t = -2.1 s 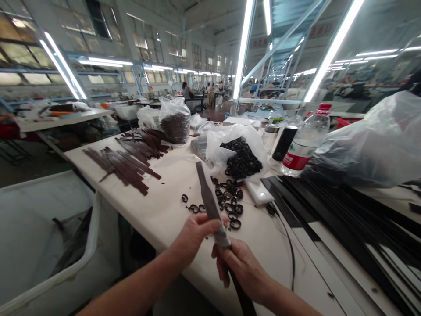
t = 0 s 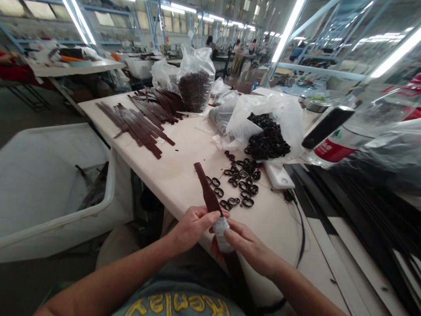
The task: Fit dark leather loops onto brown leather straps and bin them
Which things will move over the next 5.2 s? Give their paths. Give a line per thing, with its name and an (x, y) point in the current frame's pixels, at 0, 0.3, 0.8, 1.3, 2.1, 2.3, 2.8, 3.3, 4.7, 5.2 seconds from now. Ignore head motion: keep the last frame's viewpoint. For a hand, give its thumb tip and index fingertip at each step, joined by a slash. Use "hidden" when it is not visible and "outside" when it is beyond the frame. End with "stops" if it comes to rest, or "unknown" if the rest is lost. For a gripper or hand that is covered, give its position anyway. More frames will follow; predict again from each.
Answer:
brown leather strap: (224, 240) (219, 235) (219, 244) (222, 261) (243, 267) (243, 260) (243, 260) (249, 265) (250, 268) (250, 269)
clear plastic sleeve: (222, 234) (219, 235) (229, 256) (235, 273) (258, 302) (258, 302) hidden hidden (264, 300) (264, 301)
left hand: (221, 210)/(229, 213) (203, 190)/(213, 193) (190, 197)/(197, 199) (191, 209)/(194, 208) (216, 226)/(208, 244) (218, 226)/(208, 243) (222, 223)/(210, 237) (234, 179)/(233, 181) (236, 175)/(238, 173) (232, 172)/(237, 171)
right hand: (222, 231)/(214, 237) (221, 239)/(222, 263) (217, 238)/(219, 246) (211, 243)/(213, 254) (214, 240)/(209, 238) (215, 238)/(210, 244) (218, 235)/(217, 243) (220, 233)/(222, 243) stops

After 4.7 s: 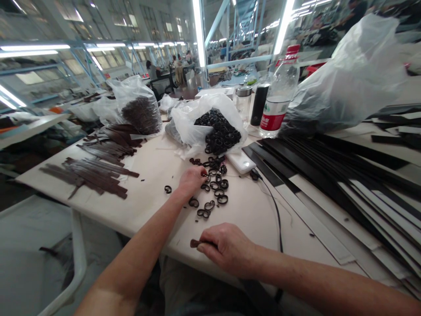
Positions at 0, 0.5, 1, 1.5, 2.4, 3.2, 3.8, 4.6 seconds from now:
brown leather strap: (238, 268) (238, 268) (237, 270) (231, 255) (235, 269) (230, 274) (223, 266) (216, 265)
clear plastic sleeve: (258, 294) (257, 295) (257, 295) (257, 297) (256, 303) (255, 307) (251, 302) (248, 307)
small dark leather loop: (204, 173) (198, 174) (202, 173) (198, 179) (189, 237) (185, 238) (188, 237) (184, 242)
left hand: (205, 178)/(206, 175) (199, 178)/(203, 175) (202, 176)/(207, 173) (199, 179)/(204, 175) (186, 238)/(188, 229) (183, 238)/(186, 232) (189, 239)/(192, 233) (183, 242)/(186, 236)
right hand: (199, 247)/(207, 253) (198, 247)/(206, 253) (198, 249)/(205, 256) (202, 240)/(206, 249) (198, 240)/(200, 247) (195, 246)/(197, 252) (194, 247)/(194, 254) (190, 263)/(197, 261)

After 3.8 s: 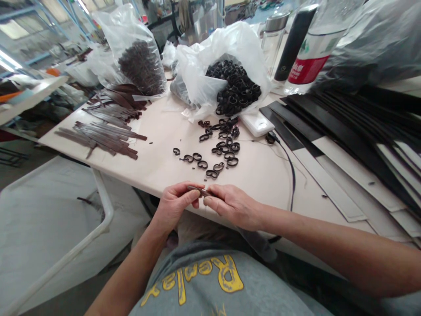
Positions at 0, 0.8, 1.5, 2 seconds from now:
brown leather strap: (232, 215) (225, 214) (220, 210) (214, 211)
small dark leather loop: (199, 191) (195, 195) (201, 197) (194, 200)
left hand: (200, 193)/(203, 188) (195, 194)/(197, 190) (201, 197)/(203, 193) (196, 202)/(198, 196)
right hand: (205, 199)/(204, 205) (201, 211)/(207, 211) (202, 208)/(204, 210) (205, 213)/(208, 218)

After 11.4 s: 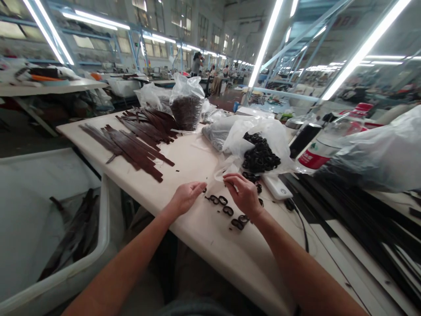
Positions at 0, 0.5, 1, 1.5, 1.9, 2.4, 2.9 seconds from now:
clear plastic sleeve: (216, 178) (222, 167) (229, 165) (222, 162) (207, 195) (138, 217) (149, 253)
clear plastic sleeve: hidden hidden hidden (243, 180) (246, 200) stops
left hand: (207, 184)/(208, 187) (219, 170)/(216, 176) (228, 165)/(217, 172) (223, 154)/(214, 156) (214, 185)/(205, 181) (149, 184)/(147, 186) (127, 272)/(158, 245)
right hand: (226, 181)/(223, 183) (235, 177)/(233, 180) (240, 170)/(233, 167) (245, 181)/(243, 183) (260, 169)/(252, 162) (205, 236)/(200, 239) (133, 235)/(137, 239)

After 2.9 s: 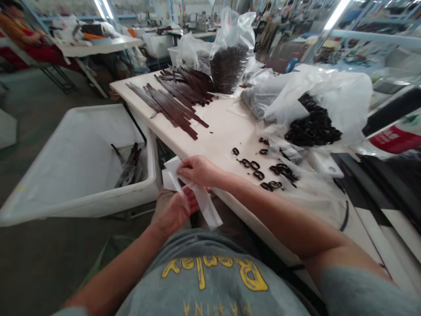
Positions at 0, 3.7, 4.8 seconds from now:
clear plastic sleeve: (191, 186) (172, 193) hidden
brown leather strap: hidden (177, 115) (167, 97)
left hand: (180, 189)/(197, 183) (175, 187)/(176, 190) unknown
right hand: (178, 172)/(180, 176) (236, 121)/(236, 116) (177, 110)/(180, 107)

